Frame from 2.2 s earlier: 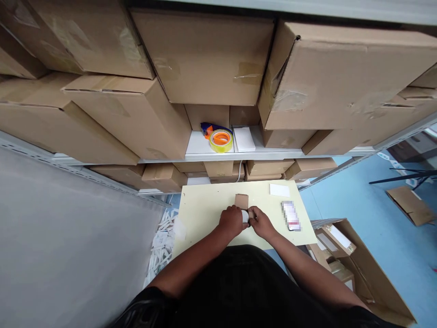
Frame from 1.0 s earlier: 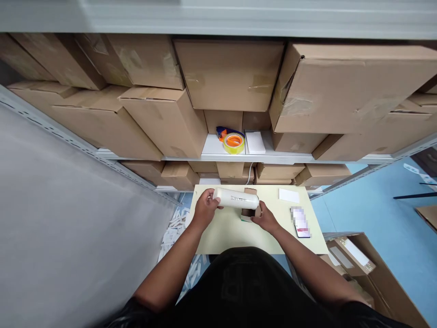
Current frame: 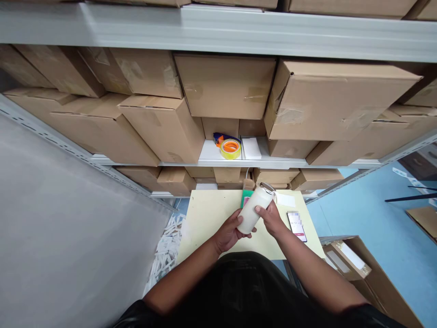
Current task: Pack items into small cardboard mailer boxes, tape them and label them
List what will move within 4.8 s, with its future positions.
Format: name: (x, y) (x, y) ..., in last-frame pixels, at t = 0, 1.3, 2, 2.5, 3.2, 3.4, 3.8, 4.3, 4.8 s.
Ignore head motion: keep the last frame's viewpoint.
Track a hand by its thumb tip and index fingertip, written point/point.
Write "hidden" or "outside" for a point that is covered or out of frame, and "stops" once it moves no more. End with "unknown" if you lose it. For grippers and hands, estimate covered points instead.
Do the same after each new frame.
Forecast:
white cylindrical bottle: (255, 209) (252, 205) (249, 208) (247, 212) (271, 219) (281, 225) (292, 230) (285, 213) (269, 210)
small green and white product box: (247, 197) (247, 197) (247, 197) (247, 197) (247, 197) (252, 198) (258, 195) (266, 194) (241, 205)
left hand: (242, 216)/(250, 212) (244, 217)/(248, 212) (244, 217)/(249, 211) (249, 224)/(249, 212) (249, 207)/(247, 208) (251, 199)/(243, 194) (254, 197)/(250, 190) (247, 222)/(252, 205) (246, 230)/(248, 214)
right hand: (255, 206)/(255, 198) (254, 197)/(253, 191) (248, 199)/(254, 190) (250, 200)/(254, 192) (273, 210)/(279, 203) (280, 219)/(287, 210) (290, 226)/(296, 216) (285, 211)/(291, 200) (272, 208)/(279, 192)

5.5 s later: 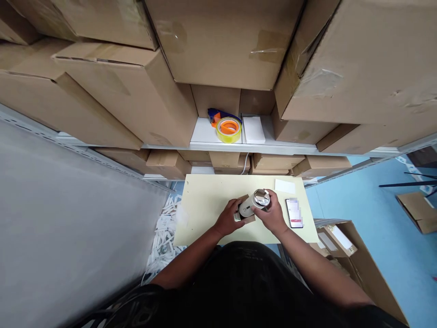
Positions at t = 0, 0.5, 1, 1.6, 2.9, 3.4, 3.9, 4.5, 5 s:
white cylindrical bottle: (253, 204) (244, 210) (243, 213) hidden hidden hidden hidden hidden hidden
small green and white product box: (242, 214) (242, 209) (244, 207) (243, 202) (244, 202) (243, 204) (240, 207) (195, 184) (191, 179)
left hand: (245, 223)/(244, 199) (244, 221)/(243, 199) (244, 225)/(241, 204) (237, 211)/(236, 199) (236, 211)/(241, 204) (236, 213)/(240, 207) (236, 220)/(233, 201) (196, 194)/(196, 184) (190, 189)/(190, 179)
right hand: (253, 209)/(262, 192) (246, 216)/(247, 201) (252, 214)/(252, 216) (246, 210)/(248, 208) (250, 212)/(251, 204) (249, 211)/(250, 205) (246, 220)/(245, 204) (202, 197)/(204, 184) (195, 192)/(200, 180)

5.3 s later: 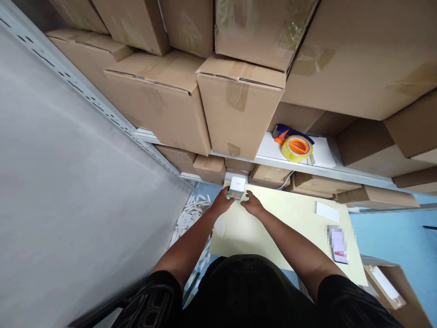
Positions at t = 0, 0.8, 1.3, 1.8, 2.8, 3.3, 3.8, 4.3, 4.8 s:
left hand: (234, 199)/(232, 187) (248, 255)/(241, 245) outside/(234, 317) outside unknown
right hand: (241, 203)/(246, 190) (286, 236)/(283, 227) unknown

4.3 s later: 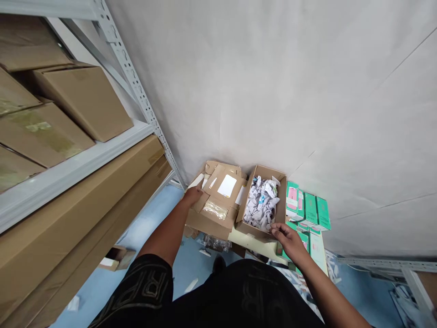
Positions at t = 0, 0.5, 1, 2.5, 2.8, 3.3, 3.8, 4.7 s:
brown cardboard mailer box: (218, 200) (217, 200) (210, 199) outside outside outside outside outside
left hand: (202, 192)/(200, 193) (204, 201)/(202, 191) (202, 192)/(204, 187) outside outside outside outside outside
right hand: (272, 229)/(270, 227) (273, 235)/(270, 234) (270, 238)/(268, 237) outside outside outside outside unknown

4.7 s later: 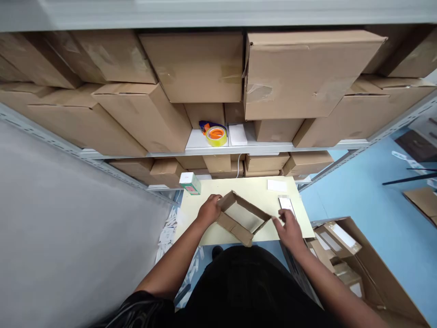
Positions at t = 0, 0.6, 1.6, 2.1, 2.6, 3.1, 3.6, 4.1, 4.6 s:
brown cardboard mailer box: (242, 218) (242, 216) (243, 218) (242, 217) (242, 217) (240, 216) (224, 221) stops
left hand: (216, 207)/(223, 198) (222, 220)/(226, 206) (219, 224)/(225, 215) (219, 222)/(227, 213) (232, 220)/(234, 210) stops
right hand: (270, 215)/(273, 210) (261, 214)/(261, 207) (260, 222)/(260, 208) (257, 225)/(265, 210) (256, 225)/(261, 210) (254, 224)/(258, 208) (239, 174)/(239, 165) (217, 132)/(222, 129) (214, 125)/(221, 128)

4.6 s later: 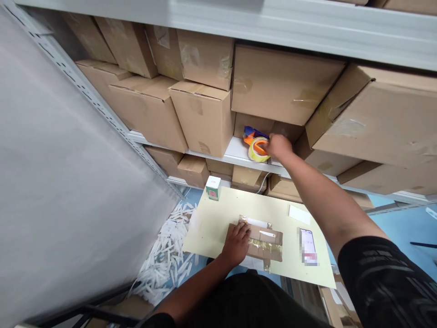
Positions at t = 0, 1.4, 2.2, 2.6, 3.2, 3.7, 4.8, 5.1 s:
blue and orange tape dispenser with tape roll: (257, 145) (262, 237) (264, 239) (265, 237) (274, 238) (266, 241) (313, 256) (295, 249)
left hand: (249, 242)/(252, 231) (252, 226)/(255, 232) (252, 231)/(253, 235) (248, 227)/(251, 232) (239, 228)/(236, 230) (239, 231)/(237, 230) (252, 252)/(250, 227) (252, 251)/(249, 226)
right hand: (262, 139)/(268, 144) (271, 246)/(269, 232) (270, 247)/(269, 233) (269, 246)/(269, 231) (279, 249)/(278, 233) (275, 250)/(274, 236) (326, 268)/(319, 249) (302, 257)/(299, 243)

